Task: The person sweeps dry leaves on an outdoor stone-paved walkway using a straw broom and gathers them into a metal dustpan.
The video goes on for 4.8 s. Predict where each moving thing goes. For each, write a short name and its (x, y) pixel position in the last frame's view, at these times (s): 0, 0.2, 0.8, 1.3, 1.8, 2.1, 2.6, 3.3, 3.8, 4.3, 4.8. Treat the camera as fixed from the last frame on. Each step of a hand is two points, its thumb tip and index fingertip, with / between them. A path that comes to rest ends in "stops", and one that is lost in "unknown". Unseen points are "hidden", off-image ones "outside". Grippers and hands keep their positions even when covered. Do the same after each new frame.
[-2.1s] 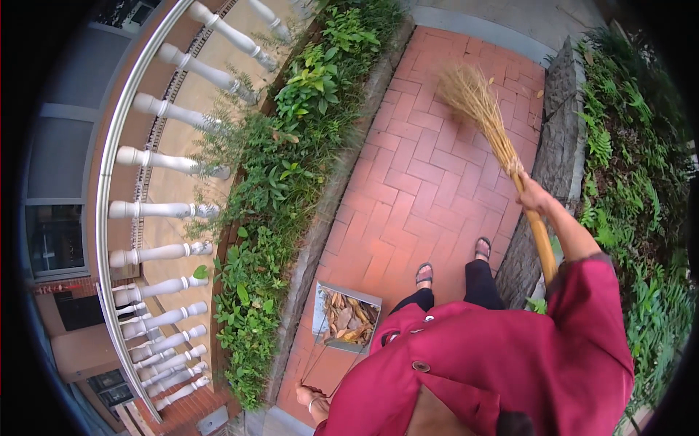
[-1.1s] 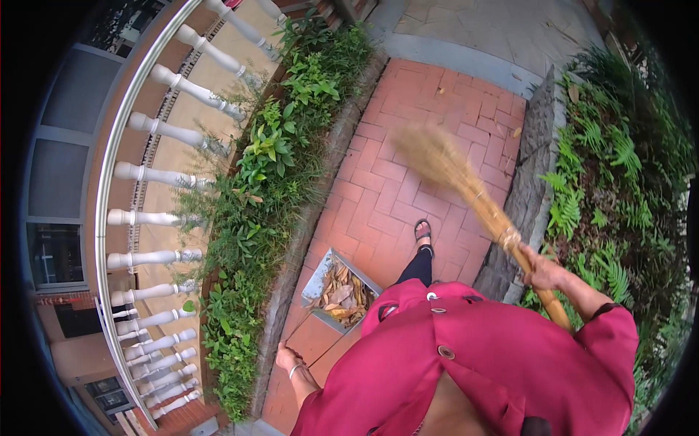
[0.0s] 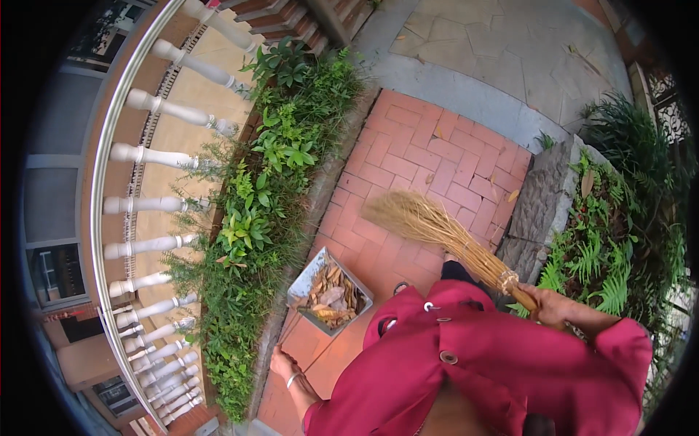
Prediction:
straw broom: (470, 253) (506, 191) (452, 225) (482, 111) (468, 123) (481, 82) (437, 155) (424, 157) (431, 129) (411, 75) (473, 81)
metal dustpan with long wire handle: (329, 292) (332, 266) (299, 225) (303, 202) (318, 105) (337, 51) (379, 27) (399, 50) (387, 31) (379, 18) (389, 14)
left hand: (275, 346)/(282, 355) (264, 344)/(272, 355) (230, 332)/(238, 343) (226, 294)/(231, 309) (237, 162)/(233, 174) (247, 82)/(241, 90) (319, 15)/(313, 19) outside/(319, 3) outside outside outside
right hand: (535, 316)/(523, 281) (552, 258)/(544, 228) (530, 265)/(509, 238) (507, 156)/(499, 131) (499, 186)/(499, 159) (480, 138)/(490, 127) (354, 219)/(374, 222) (363, 169)/(374, 177) (343, 160)/(370, 176) (366, 101)/(382, 103) (423, 105)/(446, 117)

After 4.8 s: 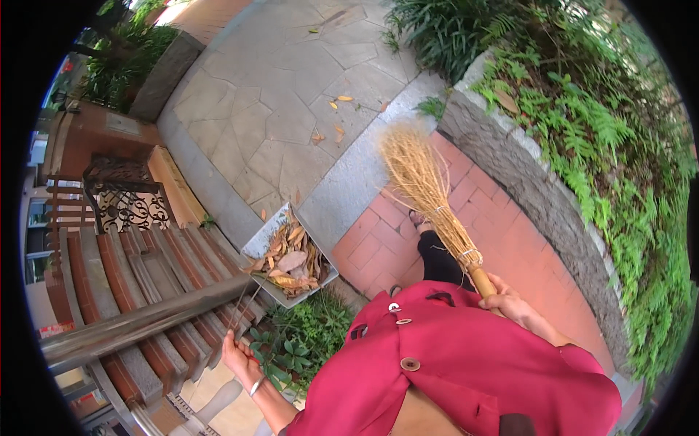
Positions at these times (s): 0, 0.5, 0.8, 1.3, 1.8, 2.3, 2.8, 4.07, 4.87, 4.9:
straw broom: (442, 218) (408, 115) (405, 107) (360, 115) (390, 35) (318, 108) (292, 143) (275, 32) (201, 114) (201, 111)
metal dustpan with long wire handle: (288, 257) (312, 228) (308, 210) (281, 201) (324, 213) (369, 232) (360, 222) (286, 168) (227, 166) (225, 167)
left hand: (228, 332)/(234, 344) (239, 310)/(244, 324) (247, 284)/(254, 296) (249, 283)/(259, 292) (307, 314)/(321, 317) (387, 305)/(399, 301) (394, 285)/(403, 281) (286, 231)/(293, 217) (220, 203)/(223, 196) (219, 203)/(222, 197)
right hand: (480, 302)/(478, 271) (466, 176)/(455, 163) (449, 151)/(445, 143) (459, 126)/(437, 117) (445, 47)/(430, 38) (399, 71)/(377, 78) (339, 108)/(327, 113) (303, 26)/(303, 27) (226, 90)/(226, 95) (227, 86)/(227, 90)

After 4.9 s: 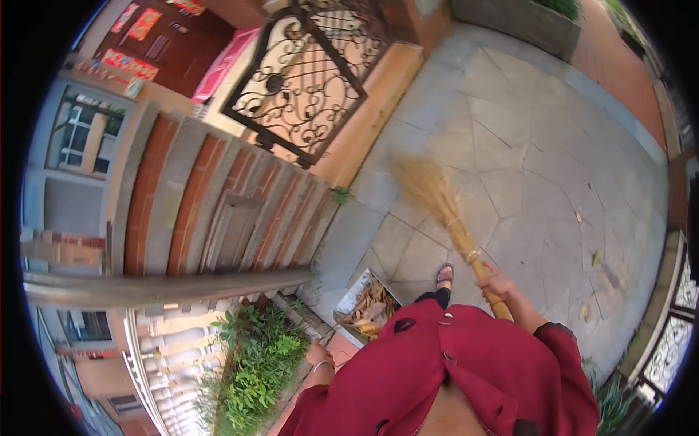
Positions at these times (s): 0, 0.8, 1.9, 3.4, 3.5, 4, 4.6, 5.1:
straw broom: (450, 223) (508, 128) (516, 51) (609, 85) (607, 86) (412, 36) (567, 55) (541, 206)
metal dustpan with long wire handle: (367, 306) (397, 191) (451, 68) (515, 31) (526, 31) outside (541, 27) (567, 60)
left hand: (317, 340)/(322, 347) (325, 202)/(327, 211) (399, 58)/(400, 60) (497, 15)/(494, 17) (507, 10)/(503, 11) outside outside (573, 10)/(566, 2)
right hand: (478, 288)/(482, 264) (527, 183)/(530, 171) (530, 78)/(533, 76) (576, 68)/(586, 86) (563, 57)/(573, 76) (396, 15)/(390, 25) outside/(492, 16) (524, 142)/(515, 176)

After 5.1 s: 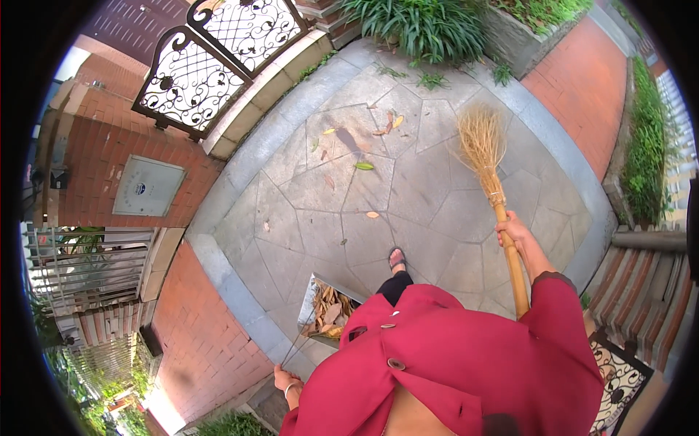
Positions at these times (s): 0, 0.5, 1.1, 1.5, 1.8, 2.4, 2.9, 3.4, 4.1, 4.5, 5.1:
straw broom: (494, 191) (354, 197) (390, 138) (430, 125) (528, 118) (482, 77) (516, 85) (413, 79) (384, 79) (360, 78) (300, 140)
metal dustpan with long wire handle: (331, 311) (306, 285) (325, 265) (324, 253) (331, 210) (363, 144) (368, 144) (345, 172) (347, 251) (341, 240) (340, 260)
scattered dry leaves: (363, 133) (303, 151) (270, 188) stops
left hand: (274, 365)/(281, 375) (256, 335)/(262, 345) (254, 332)/(266, 342) (262, 299)/(269, 304) (268, 257)/(275, 262) (279, 170)/(287, 178) (288, 180)/(295, 189) (276, 220)/(285, 228) (303, 334)/(314, 339) (315, 319)/(325, 323) (322, 337)/(330, 341)
right hand: (490, 232)/(496, 215) (421, 259)/(409, 232) (426, 182)/(419, 166) (490, 195)/(480, 173) (536, 153)/(540, 143) (498, 109)/(496, 102) (531, 116)/(531, 107) (440, 108)/(435, 100) (409, 103)/(405, 95) (404, 93)/(396, 85) (340, 144)/(329, 139)

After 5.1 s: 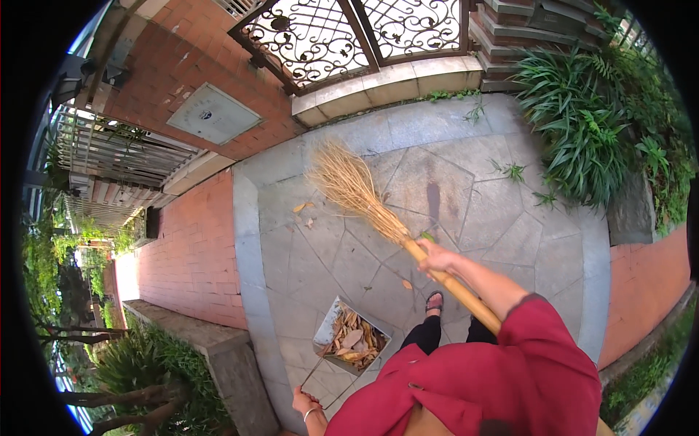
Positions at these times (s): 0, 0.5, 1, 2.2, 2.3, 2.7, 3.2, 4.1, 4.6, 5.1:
straw broom: (391, 227) (459, 244) (456, 300) (420, 414) (380, 400) (317, 368) (374, 338) (302, 316) (256, 307) (243, 255)
metal dustpan with long wire handle: (352, 337) (346, 338) (344, 349) (301, 383) (298, 381) (278, 377) (277, 387) (290, 391) (273, 381) (247, 351)
left hand: (298, 385)/(302, 395) (301, 376)/(306, 386) (299, 393)/(304, 402) (258, 407)/(262, 412) (255, 403)/(259, 407) (249, 396)/(251, 397) (240, 422)/(244, 429) (274, 427)/(279, 430) (265, 408)/(268, 412) (234, 390)/(238, 395)
right hand: (423, 269)/(419, 246) (476, 313)/(481, 290) (480, 379)/(486, 352) outside outside/(392, 433) (347, 423)/(357, 406) (384, 382)/(395, 366) (355, 369)/(353, 342) (295, 355)/(292, 330) (266, 306)/(272, 280)

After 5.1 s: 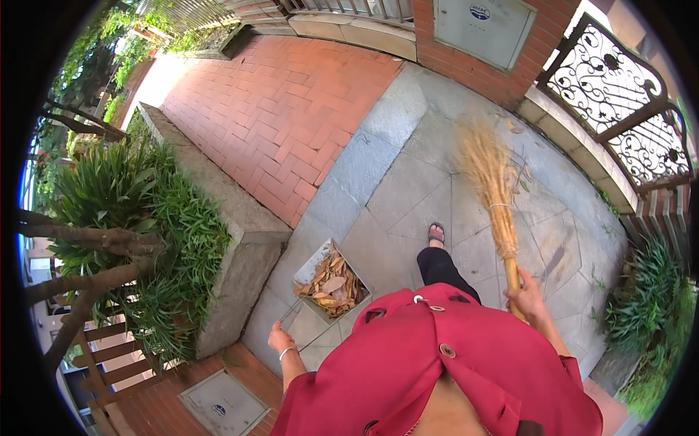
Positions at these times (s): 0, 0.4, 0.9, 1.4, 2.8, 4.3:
straw broom: (499, 213) (416, 164) (509, 145) (545, 169) (479, 123) (494, 128)
metal dustpan with long wire handle: (331, 282) (323, 227) (334, 151) (377, 84) (448, 71) (466, 62)
left hand: (276, 322)/(281, 331) (255, 261)/(259, 272) (274, 155)/(274, 163) (328, 62)/(322, 67) (438, 31)/(432, 30) (450, 40)/(441, 36)
right hand: (505, 294)/(517, 268) (458, 232)/(454, 205) (499, 197)/(514, 190) (520, 194)/(526, 203) (384, 84)/(399, 116) (448, 103)/(446, 117)

